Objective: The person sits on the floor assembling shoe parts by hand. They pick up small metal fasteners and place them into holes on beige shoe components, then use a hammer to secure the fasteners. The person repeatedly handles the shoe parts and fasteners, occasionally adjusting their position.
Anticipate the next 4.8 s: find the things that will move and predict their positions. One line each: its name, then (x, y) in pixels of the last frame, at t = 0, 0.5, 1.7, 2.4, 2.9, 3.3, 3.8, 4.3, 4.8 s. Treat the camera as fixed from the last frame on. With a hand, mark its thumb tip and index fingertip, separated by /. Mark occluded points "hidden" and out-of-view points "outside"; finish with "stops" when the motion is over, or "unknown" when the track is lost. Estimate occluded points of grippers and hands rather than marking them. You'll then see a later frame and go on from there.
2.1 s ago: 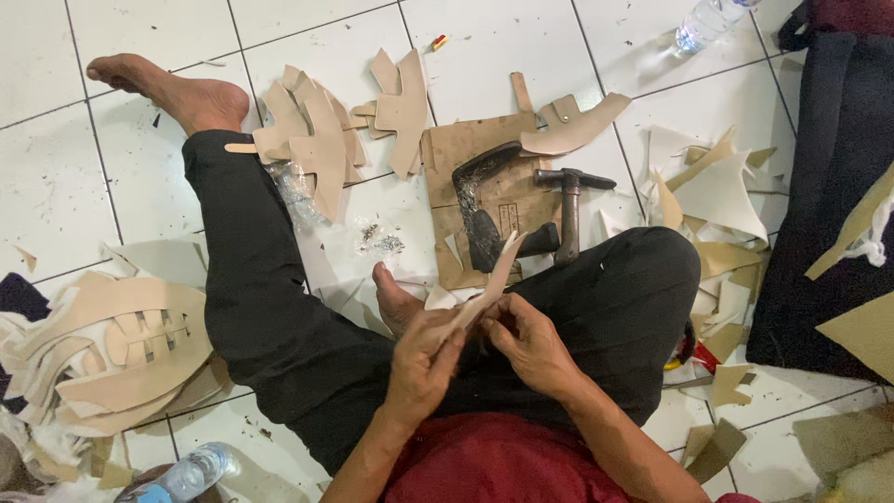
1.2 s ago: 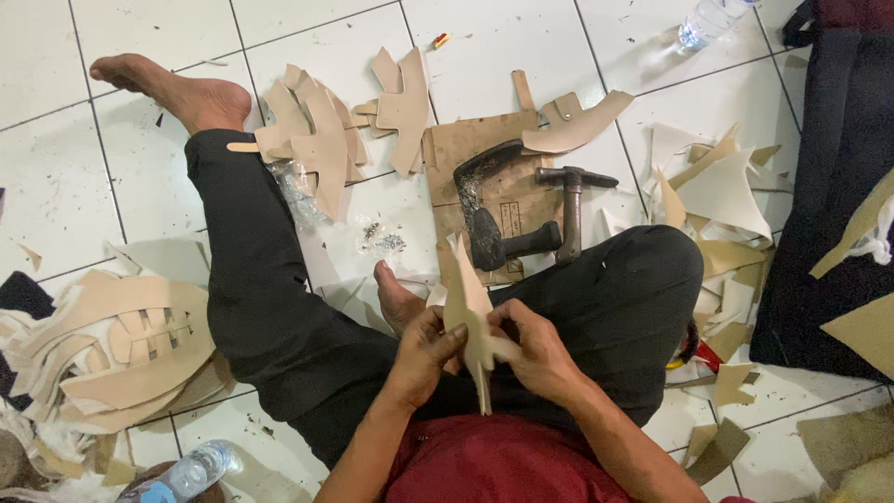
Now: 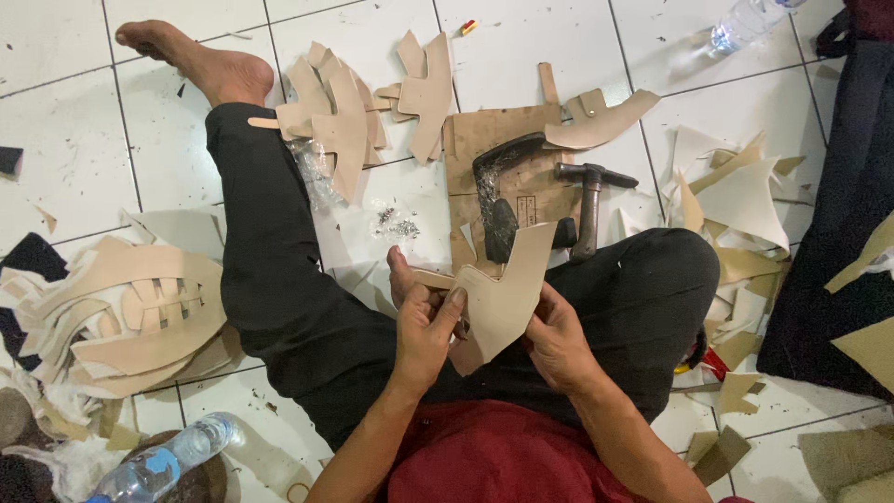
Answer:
beige shoe upper piece with strap tab: (500, 300) (511, 306) (524, 302) (530, 304) (533, 311) (532, 298) (523, 295) (516, 305) (508, 289)
left hand: (461, 304)/(454, 287) (488, 307)/(478, 289) (502, 301)/(501, 292) (501, 306)/(497, 305) (500, 314)/(498, 319) (496, 314)/(493, 319) (495, 315)/(495, 319) (459, 282)/(482, 285) (480, 279)/(475, 279)
right hand: (501, 309)/(505, 290) (499, 314)/(502, 300) (508, 318)/(509, 291) (511, 324)/(513, 294) (513, 335)/(518, 287) (500, 320)/(506, 298) (496, 311)/(492, 298) (499, 309)/(495, 295) (489, 313)/(489, 291)

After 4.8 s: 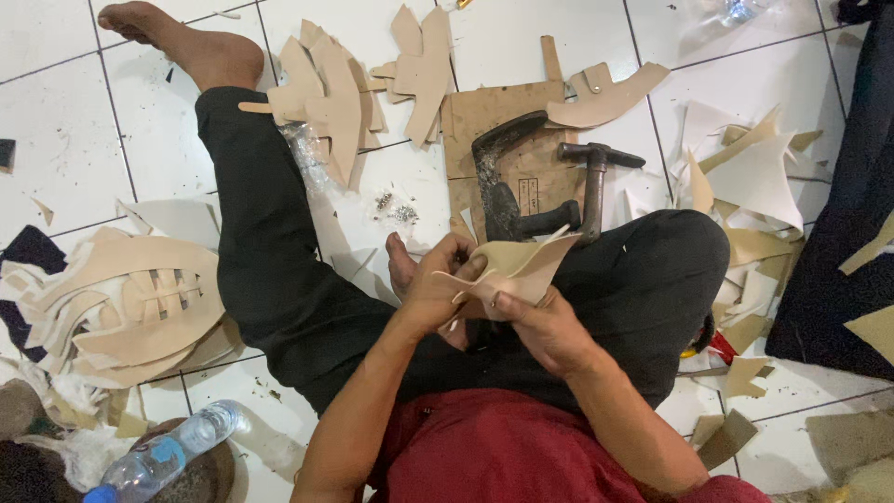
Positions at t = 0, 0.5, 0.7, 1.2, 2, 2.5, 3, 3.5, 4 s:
beige shoe upper piece with strap tab: (511, 272) (527, 173) (515, 182) (511, 191) (512, 212) (492, 212) (507, 209) stops
left hand: (483, 263)/(478, 262) (507, 172)/(506, 164) (513, 177)/(511, 171) (487, 171)/(494, 160) (511, 199)/(497, 211) (507, 196)/(501, 191) (519, 180)/(514, 184) (508, 182)/(511, 173) (503, 185)/(514, 175)
right hand: (492, 298)/(492, 276) (520, 182)/(522, 166) (517, 178)/(518, 173) (510, 185)/(512, 188) (522, 218)/(527, 214) (515, 219)/(516, 196) (524, 226)/(518, 215) (521, 209)/(514, 206) (514, 198)/(515, 205)

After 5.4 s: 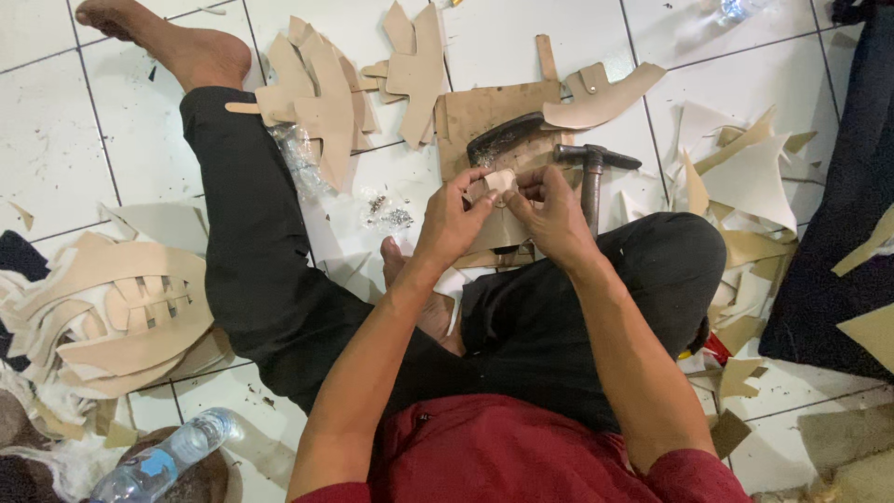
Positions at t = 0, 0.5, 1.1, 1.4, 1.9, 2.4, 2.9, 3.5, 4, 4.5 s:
beige shoe upper piece with strap tab: (499, 217) (500, 217) (492, 213) (481, 220) stops
small clear plastic bag of metal fasteners: (384, 214) (384, 214) (384, 214) (384, 214) (384, 214) (376, 214) (377, 209) (371, 200) (373, 196) (369, 191)
left hand: (495, 200)/(491, 179) (496, 200)/(494, 180) (496, 198)/(489, 172) (464, 191)/(456, 167) (372, 218)/(349, 214) (361, 209)/(343, 205) (367, 201)/(341, 191) (358, 214)/(340, 183) (364, 207)/(358, 206) (362, 206)/(362, 203)
right hand: (508, 199)/(522, 189) (504, 202)/(516, 194) (503, 213)/(502, 206) stops

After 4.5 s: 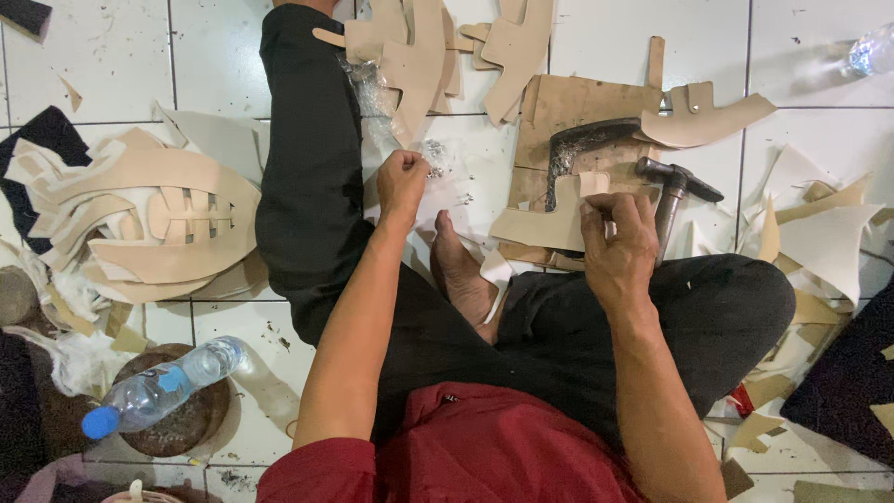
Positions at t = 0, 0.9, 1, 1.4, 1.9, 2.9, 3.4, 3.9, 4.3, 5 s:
left hand: (425, 172)/(424, 168) (438, 179)/(426, 177) (438, 181)/(426, 178) (442, 177)/(426, 164) (445, 182)/(440, 165) (446, 183)/(417, 158) (410, 180)/(401, 175) (432, 187)/(418, 177) (428, 181)/(412, 180) (437, 184)/(444, 174)

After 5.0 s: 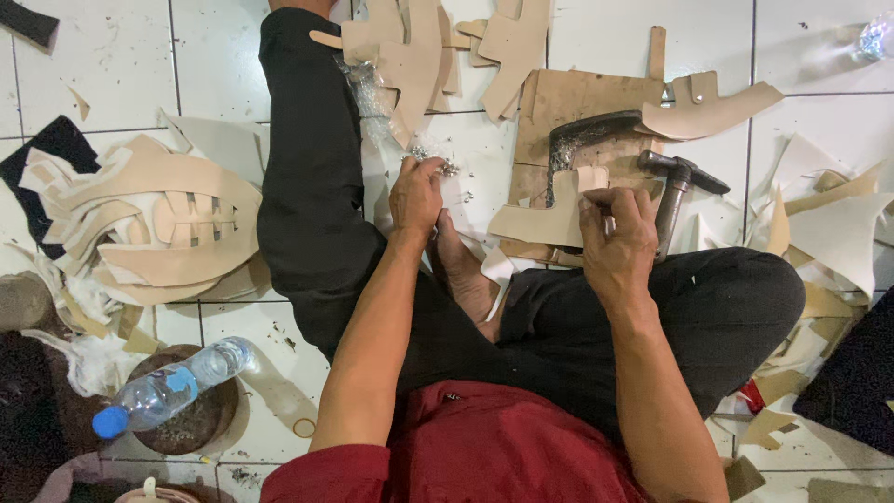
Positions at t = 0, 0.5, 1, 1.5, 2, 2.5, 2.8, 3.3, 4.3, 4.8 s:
beige shoe upper piece with strap tab: (556, 218) (556, 219) (556, 219) (556, 220) (555, 219) (566, 208) (580, 214) (599, 207) (600, 209) (580, 214)
left hand: (435, 182)/(442, 172) (452, 179)/(439, 178) (446, 178)/(445, 168) (453, 181)/(443, 172) (442, 174)/(430, 164) (557, 212)/(534, 182) (574, 211)/(549, 195) (552, 210)/(546, 195) (573, 223)/(563, 191) (568, 216)/(575, 188)
right hand: (588, 209)/(593, 203) (587, 209)/(591, 203) (585, 210)/(590, 206) (587, 209)/(592, 205) (585, 209)/(590, 205) (581, 206)/(587, 201) (603, 208)/(595, 197) (463, 155)/(460, 148) (473, 147)/(474, 143) (594, 204)/(595, 200)

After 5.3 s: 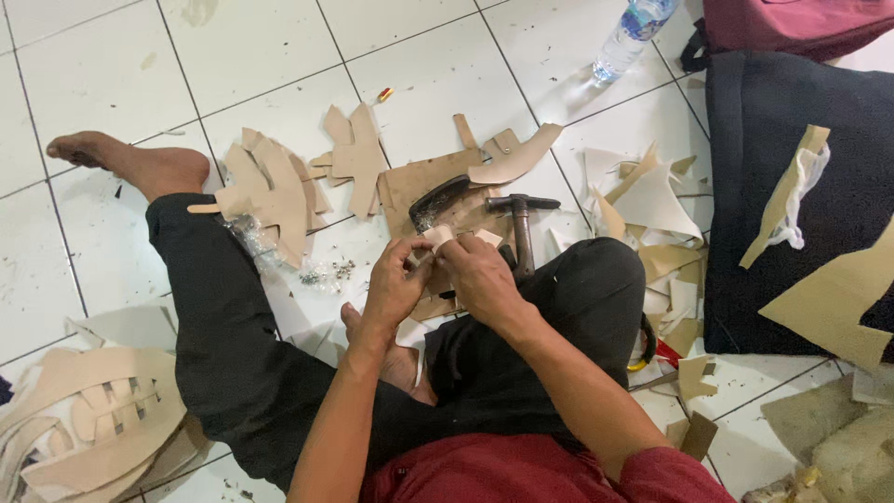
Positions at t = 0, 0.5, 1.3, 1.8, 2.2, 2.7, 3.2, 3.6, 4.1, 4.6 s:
beige shoe upper piece with strap tab: (440, 249) (437, 249) (437, 265) (434, 263) (434, 267) (436, 266) (453, 264) stops
hammer: (521, 218) (521, 218) (521, 218) (521, 218) (521, 218) (521, 218) (521, 214) (530, 200) (488, 247) (524, 253)
left hand: (433, 267)/(433, 253) (435, 257)/(428, 248) (435, 255)/(430, 248) (432, 257)/(432, 248) (432, 256)/(432, 250) (432, 253)/(429, 247) (426, 255)/(425, 236) (429, 250)/(426, 239) stops
right hand: (444, 266)/(443, 264) (445, 264)/(444, 262) (448, 265)/(452, 262) (438, 258)/(440, 257) (440, 260)/(439, 262) (443, 261)/(439, 260) (514, 244)/(538, 234) (526, 229)/(541, 226) (484, 285)/(493, 259) (494, 279)/(507, 271)

